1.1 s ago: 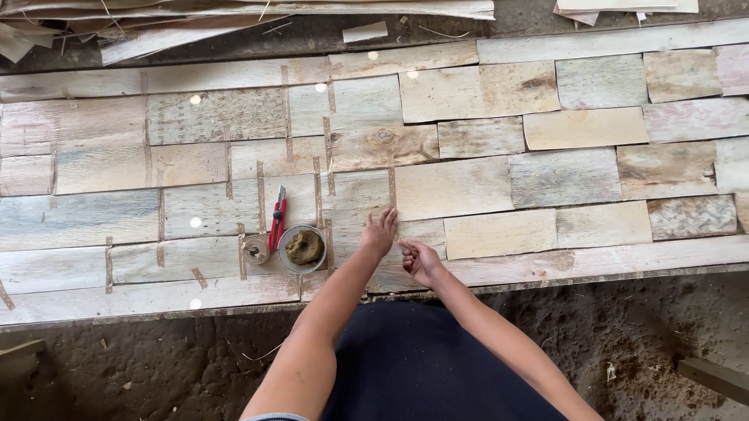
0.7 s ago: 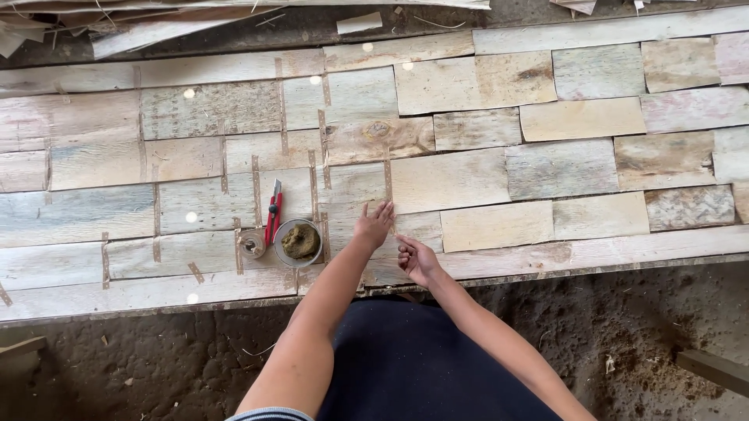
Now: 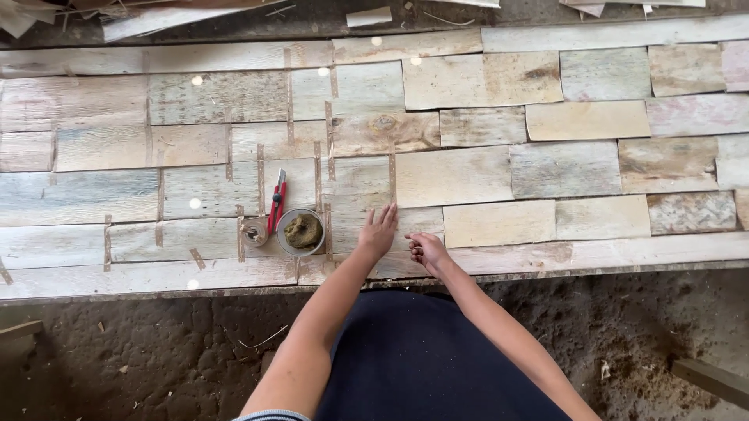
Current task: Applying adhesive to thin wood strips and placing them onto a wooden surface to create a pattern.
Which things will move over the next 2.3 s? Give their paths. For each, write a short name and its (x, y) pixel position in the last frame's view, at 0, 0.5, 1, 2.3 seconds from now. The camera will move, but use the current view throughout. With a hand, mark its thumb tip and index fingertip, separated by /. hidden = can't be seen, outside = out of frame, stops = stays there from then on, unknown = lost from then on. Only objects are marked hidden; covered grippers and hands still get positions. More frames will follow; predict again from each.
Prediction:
left hand: (388, 231)/(397, 215) (391, 245)/(399, 228) (392, 242)/(401, 228) (395, 250)/(403, 231)
right hand: (410, 235)/(406, 235) (406, 231)/(392, 212) (402, 224)/(391, 203) (394, 174)/(389, 151)

